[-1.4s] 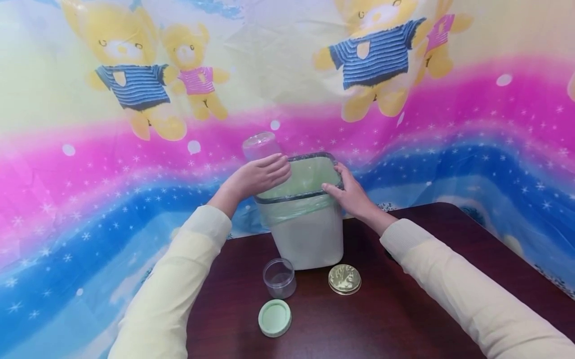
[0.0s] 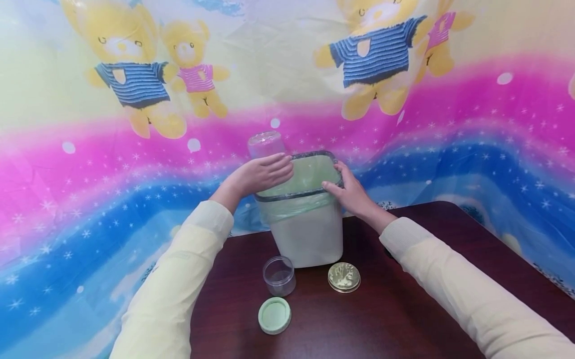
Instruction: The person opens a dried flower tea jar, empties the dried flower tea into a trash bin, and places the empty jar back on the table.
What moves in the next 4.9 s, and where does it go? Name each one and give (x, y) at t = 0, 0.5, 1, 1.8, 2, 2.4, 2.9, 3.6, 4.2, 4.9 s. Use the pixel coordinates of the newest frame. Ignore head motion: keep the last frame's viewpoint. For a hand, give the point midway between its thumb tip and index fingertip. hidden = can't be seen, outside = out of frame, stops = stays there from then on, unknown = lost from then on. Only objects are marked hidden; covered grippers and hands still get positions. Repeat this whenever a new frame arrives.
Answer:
tall clear jar: (269, 160) (266, 157) (262, 155) (260, 152) (257, 153) (252, 156) (247, 160) (242, 168) (238, 179) (242, 207)
left hand: (282, 172) (280, 169) (278, 167) (275, 159) (274, 156) (268, 155) (261, 159) (253, 165) (244, 171) (245, 195)

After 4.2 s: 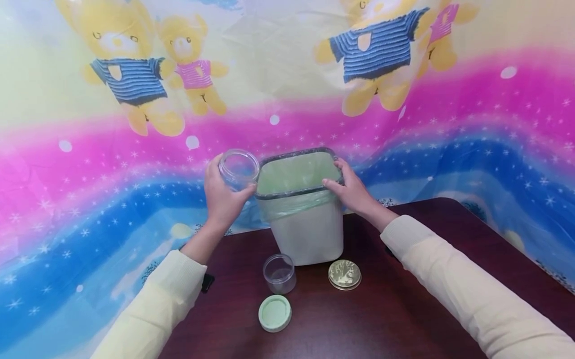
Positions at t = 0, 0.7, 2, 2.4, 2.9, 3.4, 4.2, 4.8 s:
tall clear jar: (236, 177) (241, 205) (286, 251) (300, 265) (308, 280) stops
left hand: (243, 169) (244, 193) (290, 239) (304, 255) (311, 270) (313, 273) stops

